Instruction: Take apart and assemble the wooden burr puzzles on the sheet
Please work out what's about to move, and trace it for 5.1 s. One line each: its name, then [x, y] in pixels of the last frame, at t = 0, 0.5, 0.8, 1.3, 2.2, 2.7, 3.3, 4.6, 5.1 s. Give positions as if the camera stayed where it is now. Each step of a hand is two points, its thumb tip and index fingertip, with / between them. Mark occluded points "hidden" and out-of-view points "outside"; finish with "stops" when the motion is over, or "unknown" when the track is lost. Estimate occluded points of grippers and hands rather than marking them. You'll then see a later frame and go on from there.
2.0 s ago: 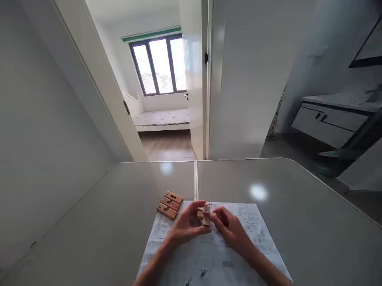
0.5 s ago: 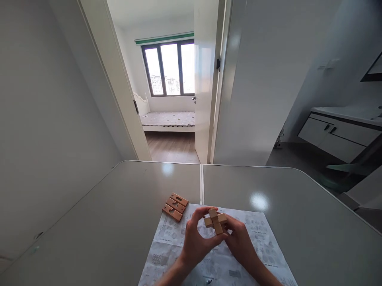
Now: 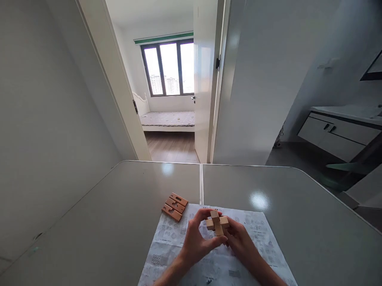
left hand: [228, 240]/[218, 215] [228, 236]/[218, 215] [226, 236]/[217, 215] [213, 219]/[218, 219] [212, 218]/[212, 224] [213, 223]/[216, 221] [213, 222]/[215, 220] [217, 221]/[224, 223] [214, 220]/[223, 220]
right hand: [219, 225]/[216, 231] [219, 226]/[217, 233] [217, 227]/[215, 229] [222, 225]/[218, 243] [220, 228]/[220, 240] [214, 238]/[214, 215] stops

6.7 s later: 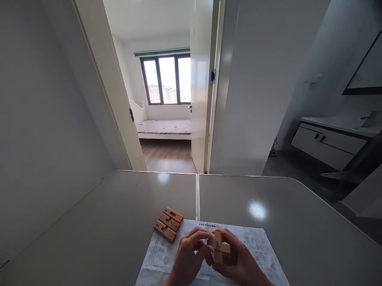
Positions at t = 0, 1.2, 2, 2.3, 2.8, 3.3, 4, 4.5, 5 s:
light wooden burr puzzle: [218, 246] [216, 246] [219, 247] [217, 246] [216, 236] [212, 237] [216, 244] stops
left hand: [212, 247]/[214, 246] [212, 249]/[219, 241] [215, 254]/[222, 234] [214, 254]/[221, 234] [200, 227]/[211, 227] [213, 244]/[208, 218] [225, 263]/[219, 231] [224, 260]/[217, 231] [221, 255]/[215, 228]
right hand: [213, 264]/[211, 238] [211, 256]/[210, 234] [213, 258]/[212, 235] [214, 254]/[214, 231] [219, 245]/[219, 225] [212, 256]/[212, 232] [223, 241]/[217, 238] [221, 242]/[217, 243] [222, 239]/[217, 241]

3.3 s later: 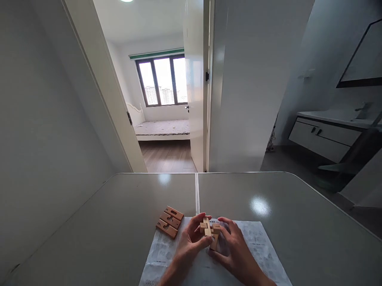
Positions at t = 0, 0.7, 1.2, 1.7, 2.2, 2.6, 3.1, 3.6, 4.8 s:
light wooden burr puzzle: [211, 232] [215, 238] [213, 239] [213, 237] [212, 235] [213, 239] [213, 240] [212, 239] [214, 250]
left hand: [211, 238]/[207, 215] [223, 255]/[217, 226] [222, 252]/[215, 226] [219, 248]/[213, 224] [222, 251]/[212, 221] [222, 254]/[214, 225] [220, 260]/[215, 226] [206, 228]/[209, 235] [212, 240]/[200, 259]
right hand: [212, 250]/[212, 228] [220, 235]/[216, 233] [218, 236]/[215, 237] [220, 233]/[216, 235] [221, 233]/[215, 233] [220, 234]/[219, 239] [219, 237]/[219, 241] [219, 239]/[216, 238] [215, 243]/[221, 252]

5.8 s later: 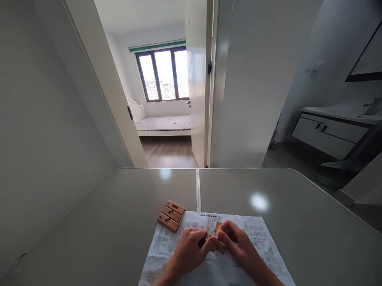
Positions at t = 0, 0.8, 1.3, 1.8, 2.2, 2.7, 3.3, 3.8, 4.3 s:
light wooden burr puzzle: [218, 238] [213, 230] [212, 231] [215, 234] [217, 234] [207, 224] [205, 225] [208, 230] [211, 235]
light notched wooden puzzle piece: hidden hidden hidden hidden hidden [221, 211] [227, 216] [228, 232] [228, 235]
left hand: [214, 236]/[205, 253] [220, 248]/[211, 221] [220, 246]/[215, 226] [225, 257]/[218, 225] [222, 252]/[215, 222] [213, 236]/[207, 214] [211, 235]/[206, 213] [213, 241]/[209, 220] [216, 252]/[213, 224]
right hand: [218, 231]/[223, 241] [221, 231]/[225, 251] [218, 235]/[222, 254] unknown

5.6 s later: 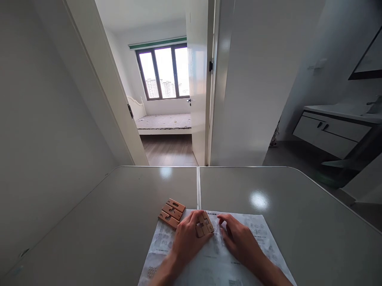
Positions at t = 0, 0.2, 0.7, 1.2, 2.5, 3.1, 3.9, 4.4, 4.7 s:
light wooden burr puzzle: [201, 227] [193, 221] [194, 223] [187, 224] stops
light notched wooden puzzle piece: [205, 225] [197, 219] [197, 220] [191, 220] stops
light notched wooden puzzle piece: [209, 222] [201, 216] [199, 217] [195, 216] stops
left hand: [208, 233]/[207, 215] [201, 225]/[198, 209] [198, 223]/[201, 211] [174, 200]/[174, 200] [160, 197]/[160, 199] [160, 197]/[161, 199] stops
right hand: [224, 229]/[217, 221] [224, 228]/[217, 221] [224, 228]/[217, 223] [224, 228]/[217, 225] [225, 229]/[219, 233] [225, 229]/[219, 233] [225, 230]/[219, 235] stops

